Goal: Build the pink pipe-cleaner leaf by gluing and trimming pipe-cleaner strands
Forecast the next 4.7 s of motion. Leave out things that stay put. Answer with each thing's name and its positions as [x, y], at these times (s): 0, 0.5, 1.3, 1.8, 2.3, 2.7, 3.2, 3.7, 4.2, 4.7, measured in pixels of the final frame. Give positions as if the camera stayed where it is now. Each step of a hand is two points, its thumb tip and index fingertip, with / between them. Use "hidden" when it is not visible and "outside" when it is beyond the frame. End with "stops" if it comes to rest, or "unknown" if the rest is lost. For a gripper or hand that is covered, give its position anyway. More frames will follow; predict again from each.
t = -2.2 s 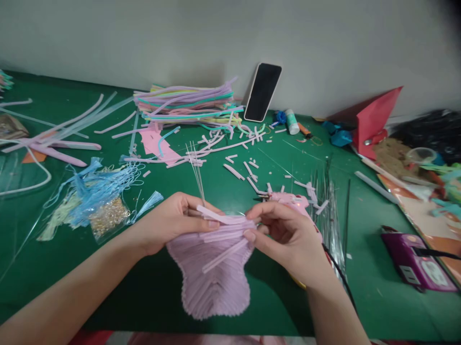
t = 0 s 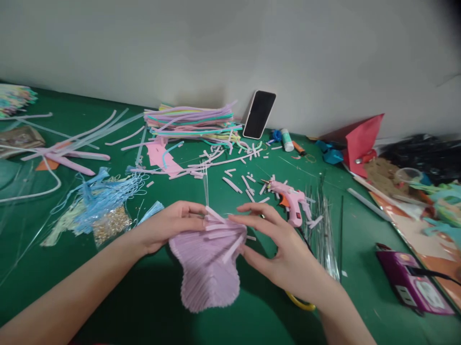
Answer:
pink pipe-cleaner leaf: [209, 261] [214, 243] [215, 214] [207, 192] [226, 182] [226, 196] [217, 203] [216, 202] [211, 235] [208, 247]
left hand: [215, 228]/[220, 222] [213, 224]/[217, 214] [205, 202]/[211, 199] [186, 199]/[209, 205] [194, 185]/[206, 183] [210, 203]/[211, 201] [208, 200]/[211, 202] [208, 196]/[207, 194] [222, 234]/[229, 237] [199, 191]/[214, 202]
right hand: [242, 247]/[227, 221] [258, 214]/[245, 207] [257, 201]/[246, 199] [237, 213]/[222, 222] [218, 229]/[219, 225] [241, 209]/[233, 213] [240, 210]/[227, 218] [229, 229]/[230, 204] [224, 222]/[210, 216] [226, 236]/[236, 216]

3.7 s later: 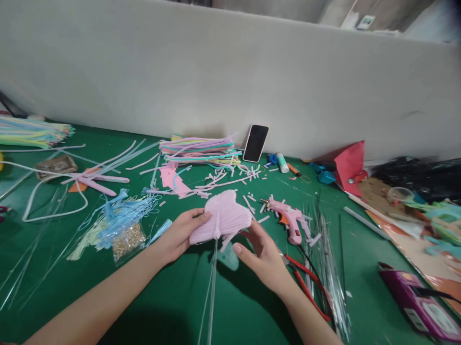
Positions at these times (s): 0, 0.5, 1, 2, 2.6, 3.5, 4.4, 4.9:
pink pipe-cleaner leaf: [222, 218] [220, 246] [215, 261] [211, 259] [209, 252] [210, 254] [217, 264] [220, 258]
scissors with red and yellow handles: [287, 261] [287, 261] [287, 261] [287, 261] [287, 261] [287, 261] [288, 261] [308, 260]
left hand: [216, 214]/[214, 212] [228, 247]/[234, 251] [208, 209]/[220, 219] [207, 214]/[223, 217] [206, 221]/[225, 214] [207, 219]/[233, 213] [211, 249]/[218, 211] [214, 241]/[222, 221]
right hand: [234, 243]/[234, 221] [230, 233]/[219, 229] [231, 249]/[240, 231] [225, 220]/[229, 224] [228, 215]/[233, 218] [232, 209]/[237, 229] [303, 290]/[291, 258] [287, 266]/[297, 245]

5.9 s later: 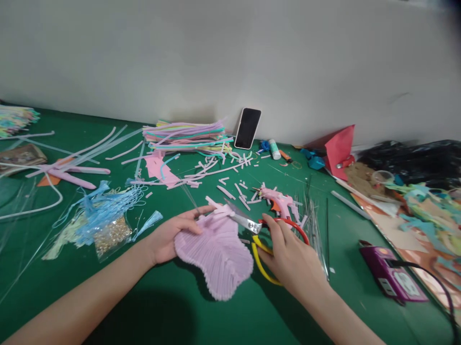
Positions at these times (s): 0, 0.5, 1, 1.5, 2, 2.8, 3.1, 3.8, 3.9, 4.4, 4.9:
scissors with red and yellow handles: [259, 230] [254, 223] [252, 226] [263, 221] [261, 229] [253, 228] [252, 224] [248, 216] [247, 216] [255, 215] [250, 221]
left hand: [204, 233]/[214, 208] [202, 230]/[213, 207] [202, 229]/[216, 207] [203, 229]/[217, 207] [200, 238]/[220, 207] [191, 233]/[223, 205] [191, 233]/[222, 205] [194, 228]/[219, 200] [193, 228]/[220, 200] [200, 233]/[220, 208] [207, 234]/[219, 221]
right hand: [264, 237]/[265, 217] [265, 225]/[261, 214] [261, 227]/[263, 229] [257, 228]/[267, 220] [268, 239]/[263, 216] [259, 234]/[258, 215] [258, 231]/[257, 213] [244, 215]/[257, 215] [246, 214]/[257, 216] [251, 216]/[265, 216] unknown

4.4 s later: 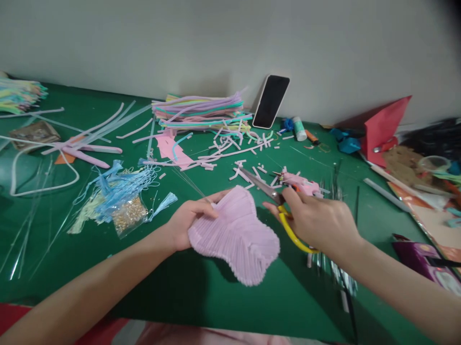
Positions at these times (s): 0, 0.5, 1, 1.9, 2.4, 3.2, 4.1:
pink pipe-cleaner leaf: [236, 234] [233, 240] [232, 247] [230, 253] [232, 253] [230, 251] [235, 250]
scissors with red and yellow handles: [279, 201] [278, 208] [277, 216] stops
left hand: [219, 217]/[240, 192] [227, 219]/[238, 206] [229, 223]/[239, 214] [238, 231]/[236, 225] [240, 228]/[237, 226] [241, 229]/[235, 231] [242, 224]/[233, 227]

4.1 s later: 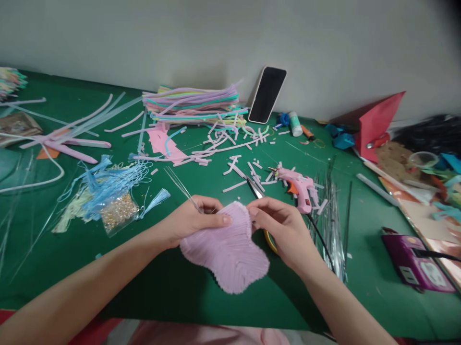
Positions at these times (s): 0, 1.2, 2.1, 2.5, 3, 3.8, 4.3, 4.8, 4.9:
pink pipe-cleaner leaf: [227, 247] [236, 229] [237, 182] [212, 172] [222, 182] [226, 185] [226, 185] [229, 185] [229, 184]
left hand: [234, 221]/[225, 224] [226, 208]/[225, 202] [190, 163]/[204, 173] [204, 178]/[207, 171] [213, 186]/[218, 178] [214, 185]/[219, 180] [215, 185]/[218, 176] [217, 189]/[220, 179] [217, 188]/[220, 180]
right hand: [248, 211]/[246, 214] [253, 200]/[253, 205] [261, 180]/[273, 185] [251, 199]/[249, 186] [246, 202]/[246, 215] [238, 216]/[233, 208] [238, 215]/[234, 211] [242, 208]/[240, 207] [242, 209]/[240, 205]

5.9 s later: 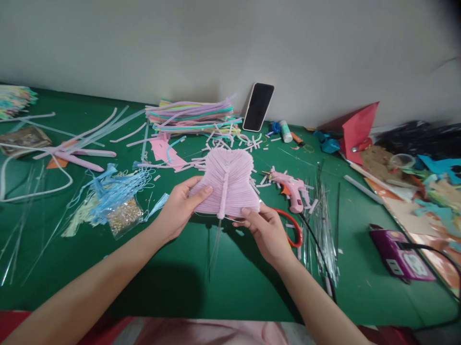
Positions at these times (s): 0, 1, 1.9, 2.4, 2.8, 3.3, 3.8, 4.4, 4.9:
pink pipe-cleaner leaf: [225, 185] [228, 187] [227, 185] [225, 186] [228, 189] [221, 175] [225, 177] [231, 189] [249, 183]
left hand: [215, 189]/[217, 180] [217, 190]/[219, 183] [216, 187]/[218, 177] [211, 183]/[215, 180] [213, 185]/[222, 186] [196, 170]/[215, 178] [209, 182]/[217, 184] [218, 191]/[222, 193] [234, 210]/[232, 217]
right hand: [241, 209]/[238, 207] [238, 210]/[235, 208] [235, 213]/[232, 209] [252, 197]/[241, 206] [246, 200]/[238, 202] [226, 215]/[220, 213] [220, 221]/[219, 220] [238, 205]/[235, 199] [236, 207]/[233, 207]

